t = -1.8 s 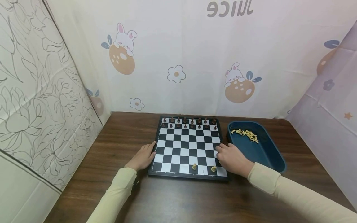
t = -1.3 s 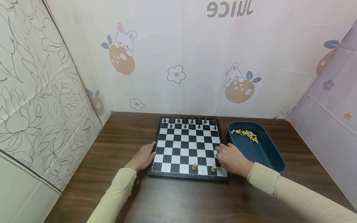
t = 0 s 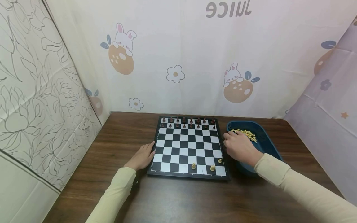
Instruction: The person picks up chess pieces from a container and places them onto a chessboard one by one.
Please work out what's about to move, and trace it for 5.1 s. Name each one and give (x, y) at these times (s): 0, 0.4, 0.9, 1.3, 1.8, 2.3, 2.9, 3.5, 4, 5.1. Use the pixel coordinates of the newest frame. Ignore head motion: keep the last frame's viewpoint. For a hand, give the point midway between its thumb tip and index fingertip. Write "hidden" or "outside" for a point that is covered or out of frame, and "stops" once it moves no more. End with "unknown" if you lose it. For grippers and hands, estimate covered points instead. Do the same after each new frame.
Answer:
right hand: (232, 147) (238, 142) (246, 138) (253, 138) (256, 138) (258, 138) (257, 136) (255, 135) (254, 136) (252, 136)

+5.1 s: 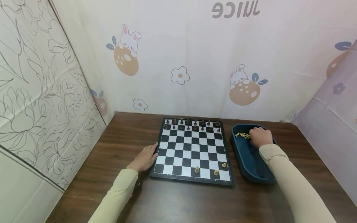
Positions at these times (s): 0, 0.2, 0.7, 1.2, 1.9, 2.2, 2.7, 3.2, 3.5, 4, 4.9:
cream chess queen: hidden hidden hidden (250, 138) (251, 140) (251, 141) (250, 140) (248, 140) (248, 140) (245, 141) (241, 143)
right hand: (259, 140) (258, 140) (259, 140) (259, 140) (260, 140) (259, 141) (258, 140) (256, 140) (255, 139) (252, 141) (248, 142)

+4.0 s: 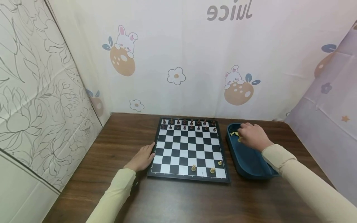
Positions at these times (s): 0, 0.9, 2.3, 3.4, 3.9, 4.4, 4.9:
cream chess queen: (240, 139) (236, 142) (216, 148) (196, 156) (189, 162) (184, 167) (184, 167)
right hand: (247, 139) (242, 140) (221, 146) (201, 154) (194, 160) (188, 165) (187, 166)

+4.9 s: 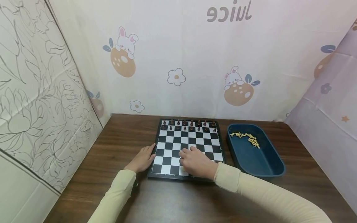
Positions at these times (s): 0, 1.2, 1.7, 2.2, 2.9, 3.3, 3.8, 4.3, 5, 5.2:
right hand: (187, 167) (201, 154) (212, 150) (221, 146) (236, 139) (240, 136) (242, 135) stops

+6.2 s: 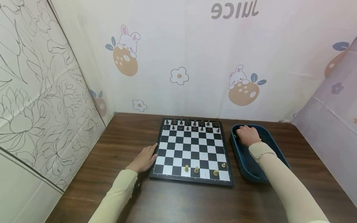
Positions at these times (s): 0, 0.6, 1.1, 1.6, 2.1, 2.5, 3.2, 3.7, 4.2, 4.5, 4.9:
cream chess bishop: (236, 136) (236, 137) (238, 137) (241, 138) (241, 138) (240, 139) (231, 143) (220, 150) (215, 156) (212, 162) (208, 168)
right hand: (246, 137) (247, 137) (247, 137) (249, 138) (248, 139) (247, 139) (239, 142) (227, 149) (221, 156) (219, 162) (214, 168)

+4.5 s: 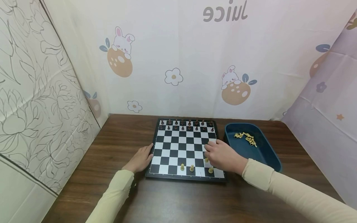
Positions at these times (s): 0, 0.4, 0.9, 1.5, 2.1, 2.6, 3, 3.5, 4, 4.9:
cream chess bishop: (206, 160) (203, 166) (200, 170) stops
right hand: (213, 160) (209, 166) (205, 170) (208, 165) (215, 160) (222, 153) (228, 147) (238, 140) (246, 136) (246, 135)

